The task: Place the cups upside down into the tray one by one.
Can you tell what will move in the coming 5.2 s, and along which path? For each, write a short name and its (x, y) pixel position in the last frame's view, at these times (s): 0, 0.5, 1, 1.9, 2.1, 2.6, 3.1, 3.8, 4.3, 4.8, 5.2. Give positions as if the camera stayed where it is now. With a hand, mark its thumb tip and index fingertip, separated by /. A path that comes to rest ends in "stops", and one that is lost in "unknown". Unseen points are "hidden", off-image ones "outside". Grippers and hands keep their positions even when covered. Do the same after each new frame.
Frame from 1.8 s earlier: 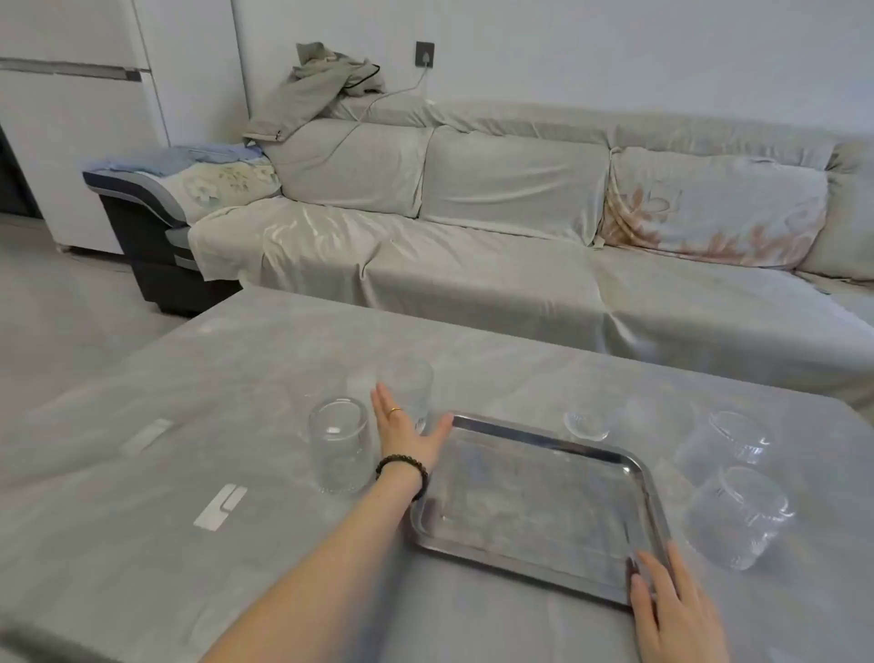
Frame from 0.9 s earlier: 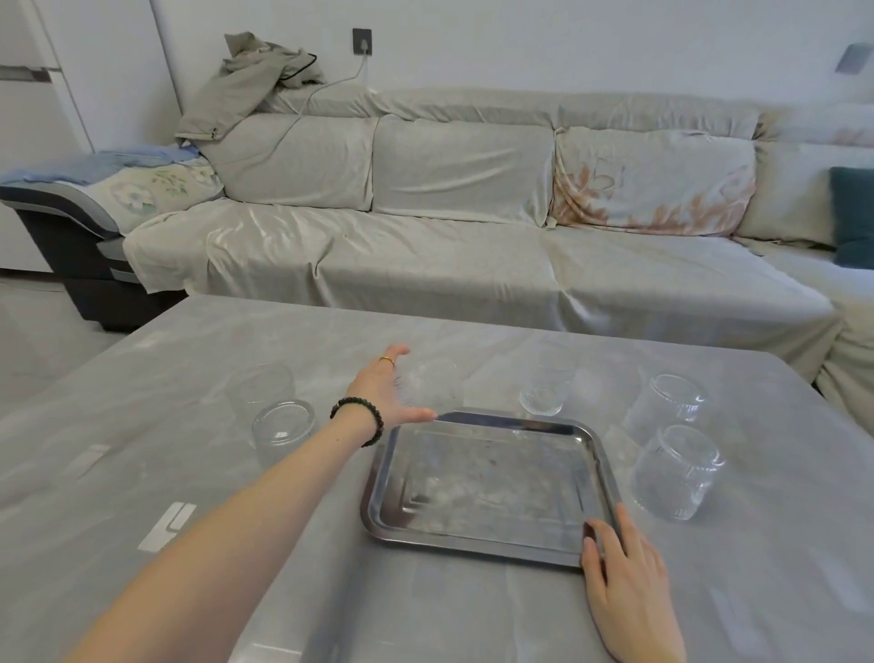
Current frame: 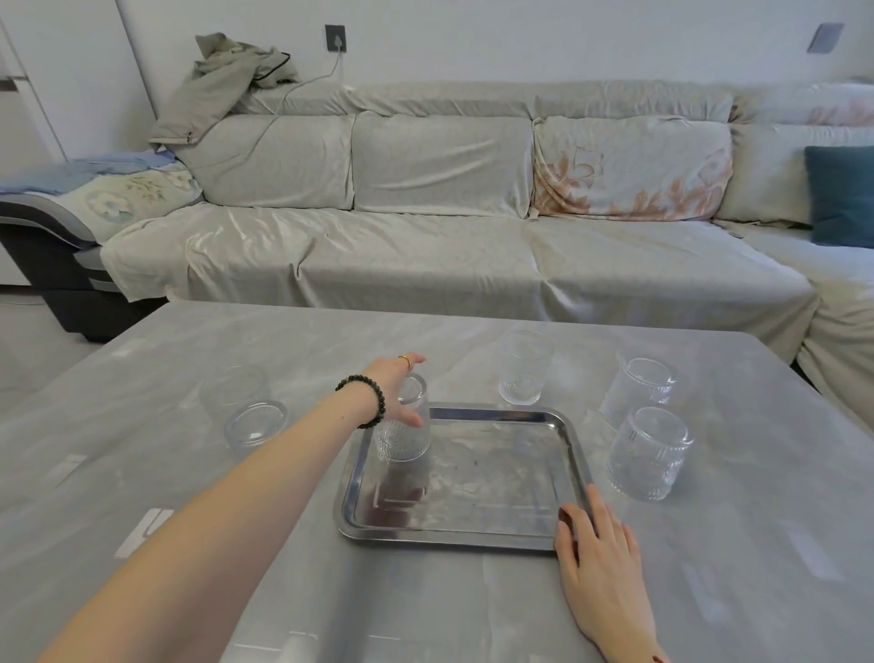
clear ribbed glass cup: (258, 431) (258, 431) (258, 431) (259, 444) (346, 454) (464, 426) (460, 420) stops
clear ribbed glass cup: (238, 401) (238, 401) (238, 401) (238, 401) (238, 401) (238, 401) (238, 401) (235, 408) (258, 418) (475, 445) (543, 426)
left hand: (425, 425)/(421, 356) (402, 443)/(373, 409) (391, 432)/(375, 404) (303, 448)/(250, 417) (381, 476)/(338, 417) (385, 555)/(331, 467) (383, 535)/(339, 459) (265, 415)/(188, 377) (250, 392)/(192, 379) (429, 438)/(464, 444) (529, 470)/(502, 424)
right hand: (560, 522)/(557, 503) (421, 465)/(445, 412) (399, 451)/(425, 399) (311, 519)/(338, 445) (320, 503)/(372, 425) (433, 452)/(483, 409) (431, 441)/(481, 399) (424, 493)/(429, 455) (335, 499)/(355, 466) (444, 463)/(477, 431) (513, 441)/(552, 408)

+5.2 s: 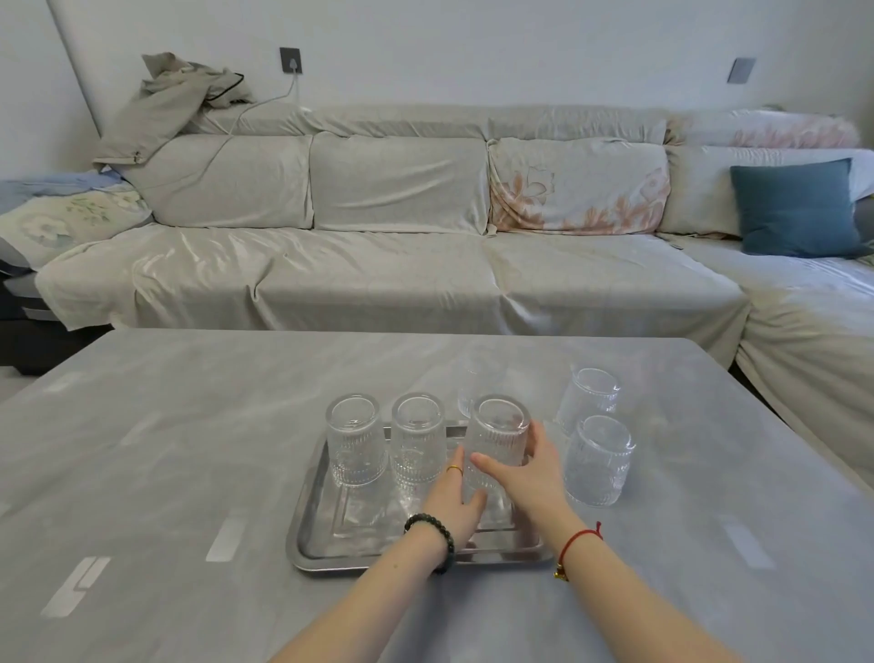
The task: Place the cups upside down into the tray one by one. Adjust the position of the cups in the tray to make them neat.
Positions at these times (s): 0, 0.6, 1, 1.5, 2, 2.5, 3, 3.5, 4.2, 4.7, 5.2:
clear ribbed glass cup: (598, 459) (598, 459) (598, 459) (598, 459) (598, 459) (598, 459) (598, 459) (597, 457) (485, 474) (343, 499) (341, 496)
left hand: (484, 485)/(458, 440) (480, 482)/(457, 435) (396, 469)/(396, 455) (375, 461)/(332, 426) (371, 463)/(329, 427) (313, 510)/(301, 468) (321, 488)/(320, 458) (603, 489)/(560, 431) (486, 503)/(458, 452) (339, 521)/(321, 477) (318, 504)/(302, 469)
right hand: (468, 457)/(505, 421) (469, 452)/(506, 410) (439, 482)/(450, 447) (388, 461)/(447, 429) (397, 459)/(452, 421) (472, 460)/(519, 420) (522, 457)/(546, 421) (581, 481)/(634, 426) (468, 511)/(501, 442) (326, 529)/(361, 461) (393, 485)/(408, 439)

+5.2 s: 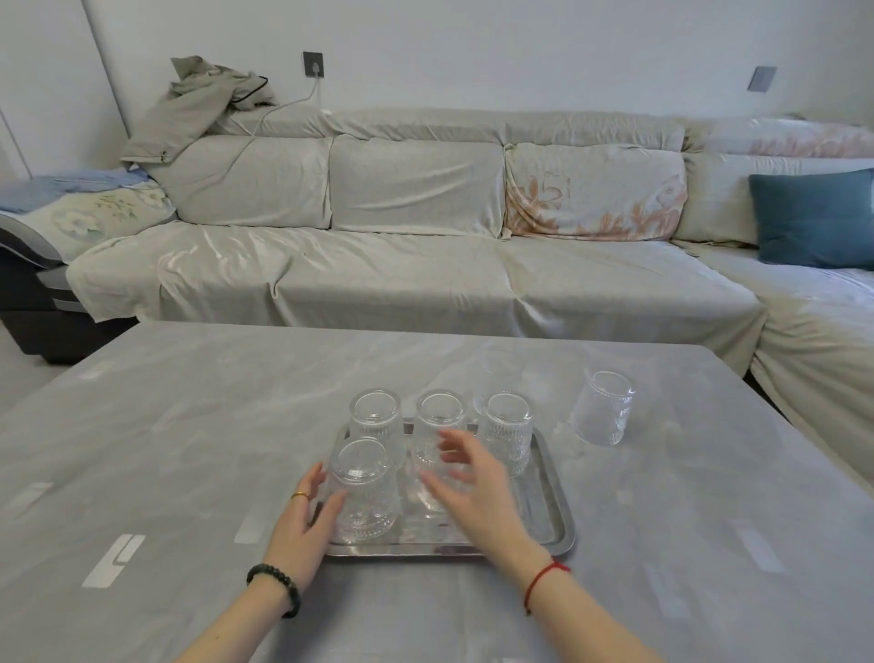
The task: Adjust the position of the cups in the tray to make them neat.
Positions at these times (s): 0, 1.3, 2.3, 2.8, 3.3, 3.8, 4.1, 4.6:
clear ribbed glass cup: (500, 381) (502, 375) (481, 471) (455, 486) (457, 490) (445, 486) stops
left hand: (342, 492)/(327, 459) (323, 499)/(323, 463) (326, 502)/(329, 469) (377, 500)/(389, 466) (451, 499)/(424, 457) (452, 510)/(409, 476) (452, 517)/(412, 475) (573, 455)/(566, 421)
right hand: (415, 477)/(430, 433) (486, 383)/(508, 356) (483, 508)/(482, 435) (447, 508)/(450, 439) (443, 511)/(463, 449) (439, 522)/(465, 459) (465, 521)/(479, 460) (602, 422)/(639, 393)

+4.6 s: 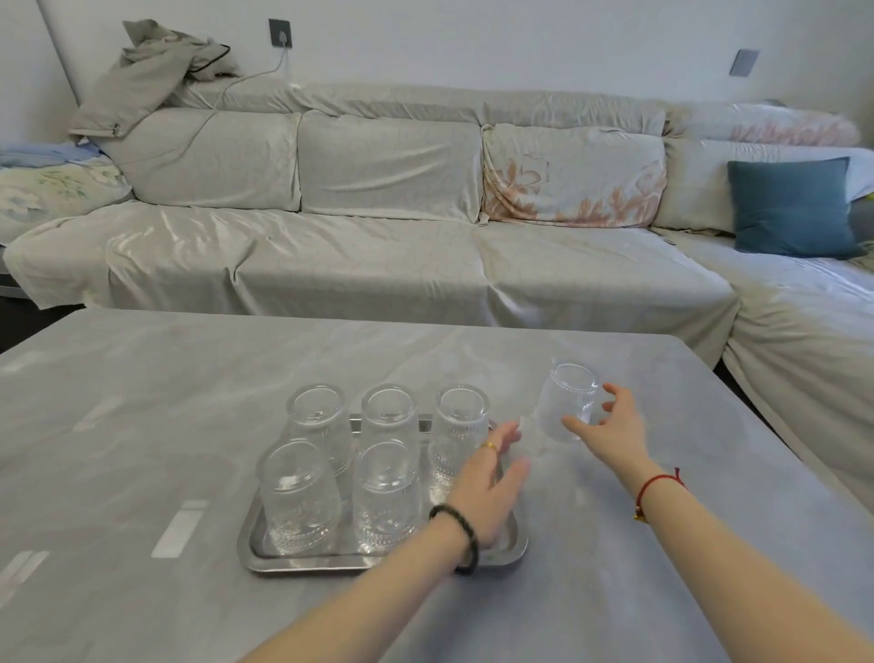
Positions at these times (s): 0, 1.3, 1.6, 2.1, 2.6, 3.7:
clear ribbed glass cup: (567, 401) (463, 497) stops
left hand: (525, 456)/(520, 419) (368, 576)/(365, 523) (293, 568)/(297, 541) (276, 544)/(244, 499) (273, 545)/(245, 497) (316, 517)/(276, 464)
right hand: (561, 418)/(602, 386) (432, 519)/(476, 461) (442, 538)/(491, 459) (461, 568)/(509, 507) (468, 571)/(511, 519) (432, 532)/(495, 461)

